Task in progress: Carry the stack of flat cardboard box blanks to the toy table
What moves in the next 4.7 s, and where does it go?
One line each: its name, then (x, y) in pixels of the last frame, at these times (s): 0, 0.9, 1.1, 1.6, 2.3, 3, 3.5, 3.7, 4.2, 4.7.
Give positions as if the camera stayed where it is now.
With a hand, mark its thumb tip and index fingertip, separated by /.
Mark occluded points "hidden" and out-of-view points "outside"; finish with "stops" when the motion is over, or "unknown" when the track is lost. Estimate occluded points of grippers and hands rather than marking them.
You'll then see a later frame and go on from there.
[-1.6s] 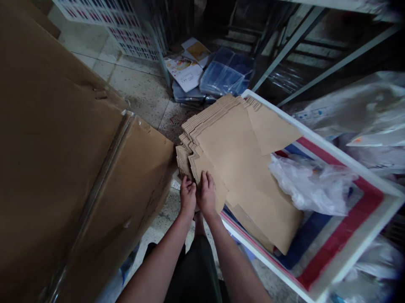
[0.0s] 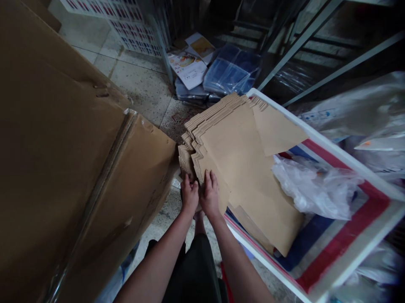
left hand: (195, 182)/(188, 173) (197, 181)/(195, 177) (200, 182)/(197, 177) (193, 183)/(186, 172) (196, 183)/(194, 175) (197, 176)/(192, 167) (189, 183)/(189, 171) (190, 182)/(189, 170) (190, 175)/(187, 166) (190, 180)/(186, 167)
right hand: (201, 185)/(207, 171) (201, 193)/(207, 173) (200, 191)/(207, 172) (203, 185)/(208, 171) (203, 185)/(209, 171) (207, 188)/(209, 171) (207, 189)/(209, 171) (206, 188)/(209, 171) (208, 191)/(209, 171) (212, 196)/(212, 172)

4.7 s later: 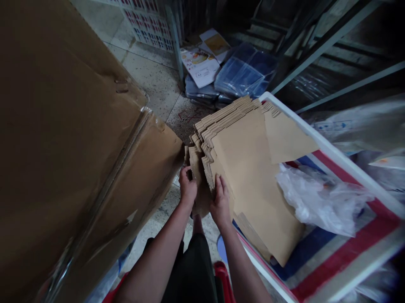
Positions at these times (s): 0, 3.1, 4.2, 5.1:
stack of flat brown cardboard box blanks: (246, 167) (246, 174) stops
left hand: (194, 180)/(191, 168) (200, 192)/(195, 184) (206, 200)/(207, 192) (207, 202)/(203, 194)
right hand: (216, 199)/(217, 175) (224, 201)/(227, 178) (228, 207)/(232, 183) (231, 208)/(234, 184)

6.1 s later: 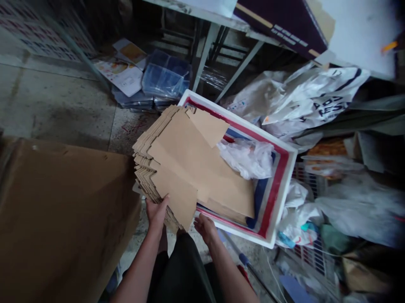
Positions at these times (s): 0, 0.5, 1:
left hand: (169, 194)/(158, 190) (176, 194)/(166, 186) (174, 196)/(163, 186)
right hand: (200, 211)/(200, 215) (208, 204)/(193, 206) (204, 211)/(190, 213)

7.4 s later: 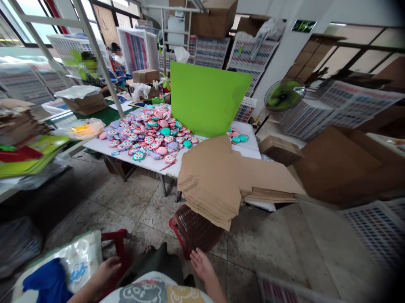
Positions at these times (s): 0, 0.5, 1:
right hand: (199, 250)/(197, 249) (203, 225)/(203, 222) unknown

